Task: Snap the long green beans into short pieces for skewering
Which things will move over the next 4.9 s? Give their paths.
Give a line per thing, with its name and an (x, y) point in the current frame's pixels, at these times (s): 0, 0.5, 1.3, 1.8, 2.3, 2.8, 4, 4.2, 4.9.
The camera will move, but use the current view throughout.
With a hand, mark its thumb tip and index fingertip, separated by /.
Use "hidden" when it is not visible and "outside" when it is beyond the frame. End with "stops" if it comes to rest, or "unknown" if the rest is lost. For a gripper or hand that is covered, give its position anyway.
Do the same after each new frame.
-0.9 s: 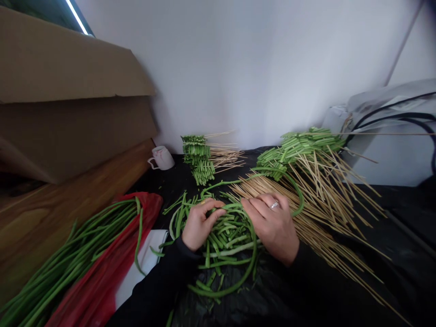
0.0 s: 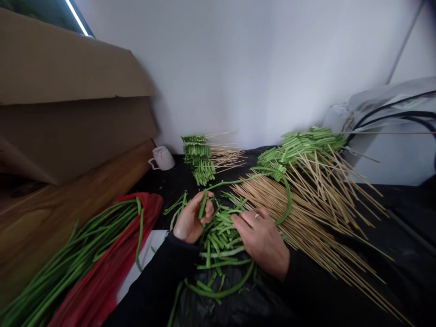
long green bean: (288, 205) (285, 203) (283, 193) (272, 203) (277, 207) (278, 207) (273, 194) (276, 198) (273, 206)
bunch of short green bean pieces: (203, 205) (204, 209) (211, 219) (211, 214) (209, 206) (213, 216) (212, 216) (208, 214) (198, 209)
left hand: (206, 192)/(213, 197) (221, 204)/(219, 211) (228, 217)/(228, 213) (229, 213)/(227, 217) (209, 195)/(210, 201) (232, 217)/(228, 218) (229, 217)/(224, 216) (229, 217)/(220, 218) (205, 195)/(203, 203)
right hand: (238, 226)/(231, 219) (242, 218)/(238, 215) (241, 219)/(235, 209) (236, 222)/(235, 223) (237, 222)/(234, 224) (237, 226)/(232, 218) (244, 218)/(237, 210) (241, 219)/(236, 211) (234, 226)/(233, 225)

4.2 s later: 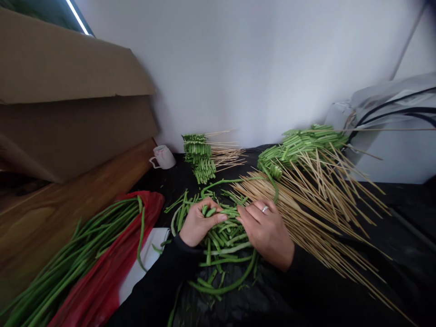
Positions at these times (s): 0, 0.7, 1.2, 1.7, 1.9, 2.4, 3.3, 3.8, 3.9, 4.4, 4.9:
long green bean: (276, 196) (273, 204) (275, 204) (274, 192) (273, 192) (274, 202) (273, 203) (273, 200) (272, 201) (267, 204) (267, 204)
bunch of short green bean pieces: (208, 212) (198, 207) (213, 213) (213, 216) (217, 222) (212, 214) (201, 216) (208, 211) (208, 210) (211, 215) (218, 217)
left hand: (229, 215)/(220, 216) (205, 193)/(204, 201) (230, 215)/(225, 218) (227, 216)/(227, 210) (229, 222)/(229, 216) (231, 217)/(224, 218) (212, 197)/(215, 204) (225, 210)/(221, 215) (225, 212)/(221, 215) (222, 217)/(222, 225) (232, 218)/(226, 221)
right hand: (241, 218)/(236, 209) (234, 224)/(234, 223) (237, 224)/(235, 221) (244, 217)/(239, 210) (242, 218)/(237, 212) (239, 220)/(236, 218) (238, 223)/(234, 221) (236, 221)/(234, 219) (235, 222)/(233, 219) (234, 227)/(231, 226) (235, 226)/(232, 222)

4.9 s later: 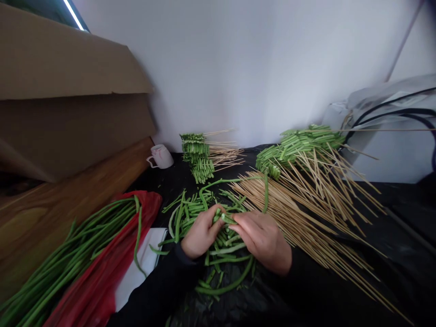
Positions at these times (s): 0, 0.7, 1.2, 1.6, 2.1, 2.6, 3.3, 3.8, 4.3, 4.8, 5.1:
long green bean: (266, 203) (275, 198) (286, 203) (285, 213) (291, 229) (288, 229) (289, 229) (287, 234) (296, 242) (285, 216) (280, 211)
bunch of short green bean pieces: (217, 216) (211, 214) (218, 223) (208, 213) (210, 211) (203, 206) (204, 211) (216, 220) (208, 214) (206, 214) (217, 223)
left hand: (231, 217)/(225, 221) (225, 217)/(224, 212) (229, 222)/(228, 219) (229, 214)/(223, 214) (229, 211)/(224, 219) (209, 195)/(210, 203) (225, 210)/(220, 217) (233, 226)/(228, 225) (226, 211)/(222, 216) (222, 210)/(221, 210) (227, 221)/(227, 217)
right hand: (234, 226)/(231, 221) (243, 218)/(243, 219) (239, 221)/(235, 218) (238, 219)/(232, 207) (233, 224)/(230, 210) (234, 226)/(228, 214) (235, 224)/(229, 213) (233, 226)/(228, 219) (235, 225)/(228, 216) (241, 221)/(237, 215) (240, 221)/(235, 214)

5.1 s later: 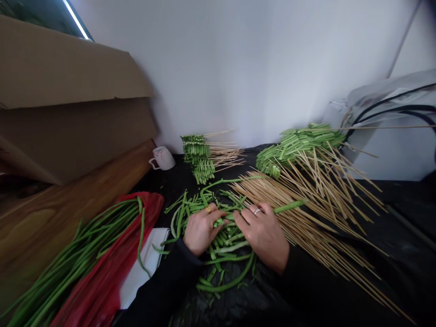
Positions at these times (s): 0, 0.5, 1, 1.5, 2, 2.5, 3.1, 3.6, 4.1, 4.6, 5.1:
long green bean: (279, 210) (286, 239) (284, 240) (285, 237) (283, 225) (265, 210) (280, 198) (283, 212) (234, 209) (271, 200) (267, 224)
bunch of short green bean pieces: (217, 223) (209, 214) (204, 209) (196, 219) (205, 213) (207, 217) (209, 216) (209, 216) (206, 213) (218, 227) (210, 219)
left hand: (227, 220)/(227, 216) (229, 215)/(223, 217) (218, 203)/(218, 209) (204, 197)/(204, 204) (224, 212)/(220, 214) (225, 222)/(221, 225) (224, 217)/(220, 216) (225, 215)/(223, 214) (220, 210)/(220, 206) (227, 221)/(228, 215) (233, 221)/(226, 221)
right hand: (239, 220)/(235, 214) (234, 221)/(231, 216) (231, 226)/(227, 218) (233, 225)/(229, 220) (237, 221)/(232, 218) (232, 229)/(226, 225) (238, 219)/(231, 208) (241, 218)/(234, 209) (242, 214)/(238, 209) (238, 220)/(234, 215) (235, 227)/(223, 211)

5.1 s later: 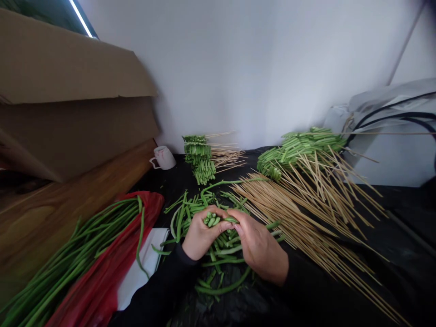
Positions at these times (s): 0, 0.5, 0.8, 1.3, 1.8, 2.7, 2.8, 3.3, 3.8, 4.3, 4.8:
long green bean: (269, 227) (237, 223) (240, 218) (234, 218) (230, 231) (232, 211) (234, 211) (233, 218) (232, 223) (235, 219) (233, 217)
bunch of short green bean pieces: (212, 220) (197, 210) (192, 214) (204, 213) (216, 221) (205, 215) (202, 211) (212, 221) (217, 227) (216, 223) (213, 221)
left hand: (235, 223)/(227, 223) (213, 205)/(213, 207) (195, 196)/(196, 201) (224, 213)/(220, 216) (231, 226)/(227, 224) (225, 214)/(220, 216) (221, 211)/(218, 212) (232, 226)/(227, 223) (236, 231)/(232, 232) (235, 224)/(232, 227) (232, 220)/(229, 221)
right hand: (236, 229)/(224, 212) (235, 224)/(232, 225) (237, 221)/(234, 222) (236, 223)/(232, 222) (235, 229)/(226, 226) (242, 220)/(237, 213) (246, 216)/(241, 211) (242, 220)/(236, 216) (238, 226)/(234, 227) (239, 223)/(235, 231) (239, 223)/(234, 227)

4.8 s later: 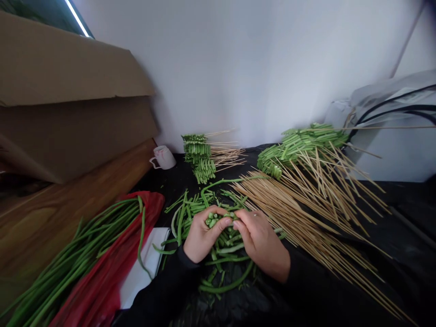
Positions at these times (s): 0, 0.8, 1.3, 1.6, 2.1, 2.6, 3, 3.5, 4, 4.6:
long green bean: (233, 215) (235, 216) (233, 219) (238, 236) (258, 200) (246, 206) (236, 210) (234, 220) (234, 223) (229, 227)
bunch of short green bean pieces: (213, 220) (184, 205) (211, 218) (212, 219) (208, 214) (206, 214) (208, 215) (217, 223) (222, 232) (215, 225)
left hand: (231, 219)/(229, 219) (196, 194)/(191, 198) (230, 219)/(227, 220) (232, 222)/(228, 223) (225, 215)/(220, 218) (225, 212)/(220, 216) (228, 214)/(228, 218) (230, 221)/(232, 221) (230, 229)/(236, 227) (231, 225)/(230, 231)
right hand: (239, 221)/(234, 226) (238, 221)/(236, 225) (237, 222)/(235, 225) (236, 220)/(236, 227) (265, 187)/(260, 190) (258, 192)/(262, 192) (249, 205)/(248, 205) (236, 224)/(236, 225) (239, 227)/(234, 226) (234, 232)/(229, 229)

